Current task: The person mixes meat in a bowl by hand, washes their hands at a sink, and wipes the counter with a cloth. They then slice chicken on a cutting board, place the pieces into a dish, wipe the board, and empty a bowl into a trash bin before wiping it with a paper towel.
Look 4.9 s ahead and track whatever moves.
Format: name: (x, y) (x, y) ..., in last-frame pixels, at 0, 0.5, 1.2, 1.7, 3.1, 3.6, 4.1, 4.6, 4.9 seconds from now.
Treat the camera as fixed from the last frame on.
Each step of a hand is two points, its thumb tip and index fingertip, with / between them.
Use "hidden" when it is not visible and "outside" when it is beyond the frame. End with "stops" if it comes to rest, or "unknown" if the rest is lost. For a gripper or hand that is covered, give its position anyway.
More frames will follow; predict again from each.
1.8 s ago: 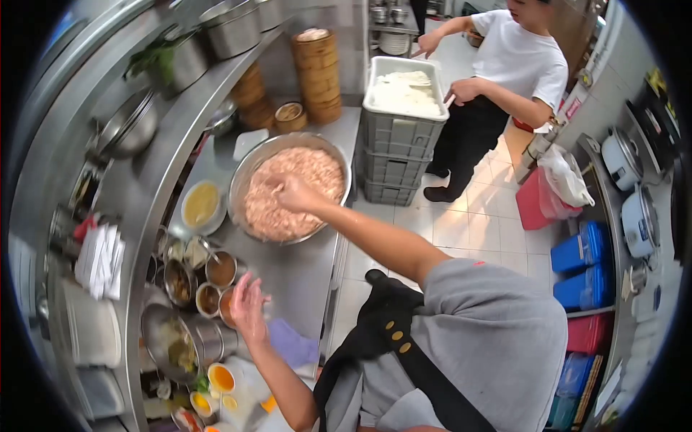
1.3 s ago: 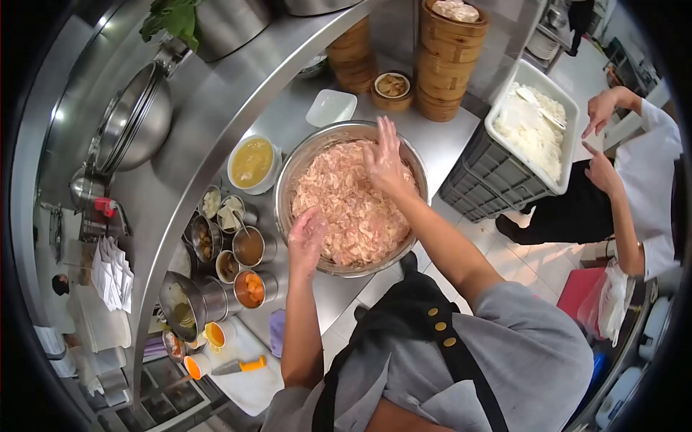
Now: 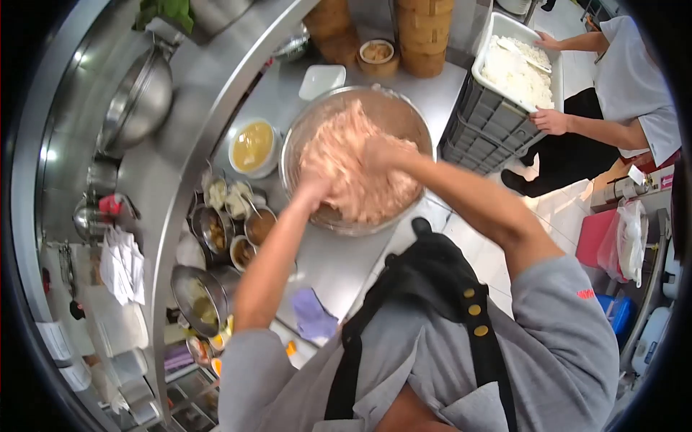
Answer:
mass of raw sliced meat: (357, 164) (355, 168) (352, 156) (355, 164) (340, 149) (352, 172) (348, 185) stops
left hand: (332, 166)/(334, 158) (333, 128)/(335, 135) (317, 111)/(325, 118) (328, 171)/(335, 170) (341, 184)/(346, 170) (288, 276)/(283, 252) outside outside (255, 429)/(251, 423)
right hand: (359, 162)/(358, 141) (393, 142)/(382, 149) (324, 108)/(318, 112) (349, 122)/(348, 111) (332, 188)/(322, 176) (359, 131)/(353, 117) (304, 336)/(295, 334) outside outside

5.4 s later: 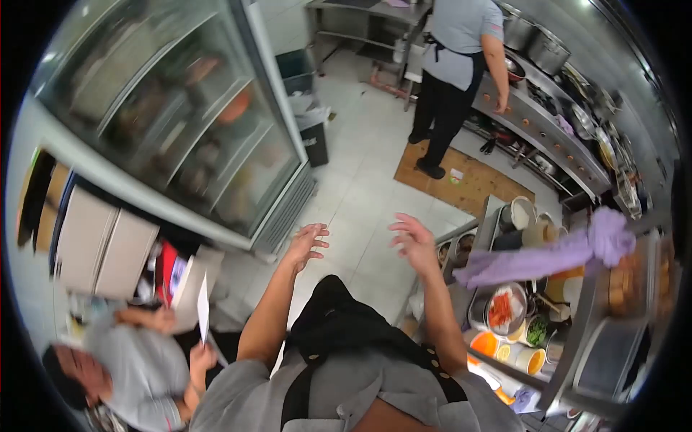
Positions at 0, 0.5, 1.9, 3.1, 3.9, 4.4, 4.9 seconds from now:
left hand: (321, 226)/(326, 225) (349, 43)/(349, 44) outside outside outside outside (356, 6)/(357, 8)
right hand: (403, 230)/(401, 212) (369, 44)/(368, 36) outside (353, 2)/(354, 3) outside outside outside

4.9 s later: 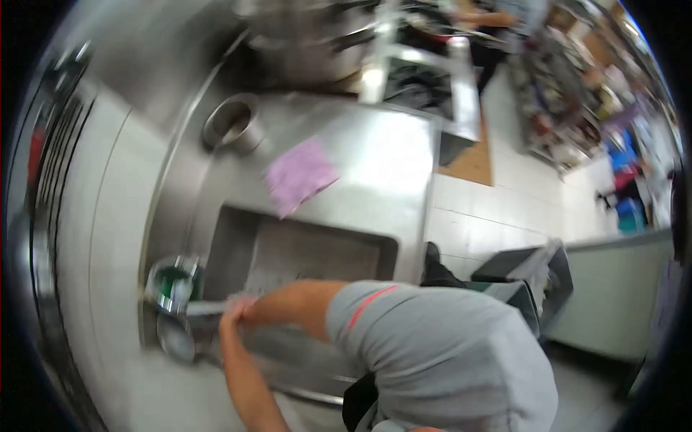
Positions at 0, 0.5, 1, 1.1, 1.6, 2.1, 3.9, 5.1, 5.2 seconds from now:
pink square cloth: (301, 175) (301, 175) (301, 175) (301, 175) (301, 175) (301, 175) (352, 145) (401, 191) (359, 186)
left hand: (250, 295)/(248, 291) (258, 283)/(262, 280) (230, 264)/(235, 265) (225, 282)/(229, 279) (223, 270)/(230, 268) (231, 303)/(223, 297) (268, 299)/(260, 313) (186, 294)/(192, 284) (176, 294)/(183, 284)
right hand: (247, 313)/(249, 308) (242, 305)/(244, 300) (228, 276)/(235, 266) (227, 294)/(230, 280) (238, 289)/(235, 291) (214, 305)/(216, 304) (331, 163)/(334, 140) (399, 205)/(390, 177) (356, 207)/(344, 176)

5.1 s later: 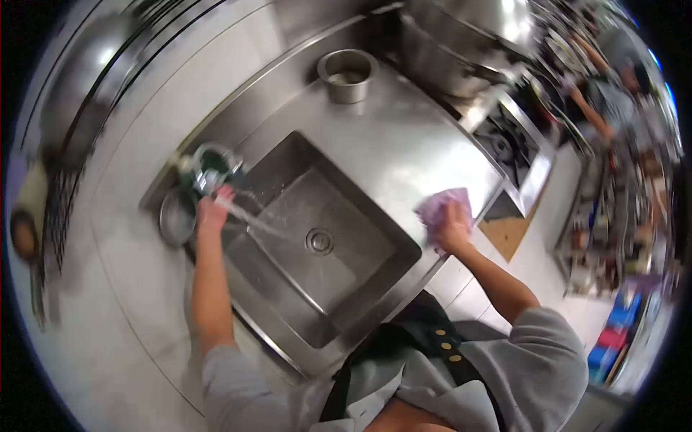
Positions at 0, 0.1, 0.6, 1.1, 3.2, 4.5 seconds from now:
pink square cloth: (446, 215) (416, 189) (479, 181) (424, 125) hidden hidden
left hand: (211, 186)/(221, 181) (202, 181)/(214, 176) (269, 235)/(258, 223) (439, 132)/(432, 116) (593, 246)/(595, 240) (648, 287)/(648, 284)
right hand: (440, 225)/(447, 198) (405, 204)/(411, 174) (483, 194)/(477, 174) (538, 303)/(536, 301) (614, 308)/(613, 305) (652, 304)/(655, 297)

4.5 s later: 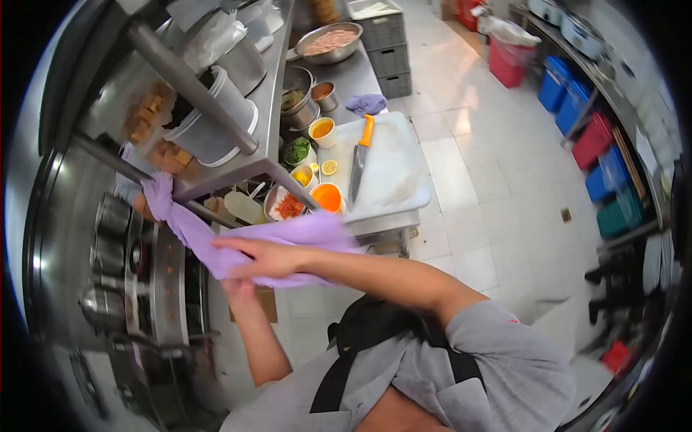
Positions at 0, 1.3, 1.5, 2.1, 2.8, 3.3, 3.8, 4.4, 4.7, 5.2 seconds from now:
blue-violet wiping cloth: (365, 105) (399, 19) (363, 43) (284, 68) (276, 61) (314, 53) outside (308, 43) (289, 66) (295, 64)
long lilac towel: (259, 248) (253, 187) stops
left hand: (226, 248)/(232, 236) (380, 52)/(377, 53) (353, 71)/(346, 73) (278, 86)/(269, 89) (276, 75)/(267, 72) (323, 80)/(315, 83) (365, 40)/(355, 46) (412, 95)/(413, 97) (352, 61)/(352, 64) (309, 82)/(312, 84)
right hand: (242, 266)/(223, 245) (411, 33)/(408, 31) (408, 51)/(405, 51) (470, 74)/(470, 75) (482, 77)/(482, 78) (412, 52)/(410, 54) (357, 37)/(350, 43) (273, 88)/(267, 91) (280, 84)/(274, 89) (282, 90)/(281, 93)

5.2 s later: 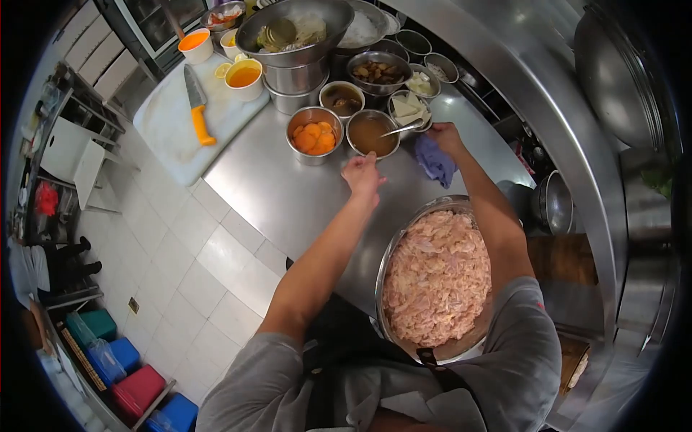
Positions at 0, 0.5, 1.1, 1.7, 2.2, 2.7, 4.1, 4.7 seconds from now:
blue-violet wiping cloth: (435, 159) (437, 155) (343, 237) (462, 366) (340, 358) hidden (240, 161) (308, 349)
white serving dish: hidden hidden hidden hidden hidden (296, 334) (183, 133) (144, 168)
left hand: (372, 149)/(368, 156) (366, 152)/(363, 158) (274, 278)/(279, 280) (314, 332)/(314, 326) (367, 246)/(368, 249) (268, 318)/(269, 317) (217, 166)/(223, 171) (307, 288)/(311, 301)
right hand: (424, 129)/(421, 126) (434, 142)/(440, 138) (322, 251)/(334, 237) (452, 366)/(466, 370) (344, 356)/(351, 353) (368, 275)/(372, 272) (237, 165)/(241, 151) (221, 187)/(191, 109)

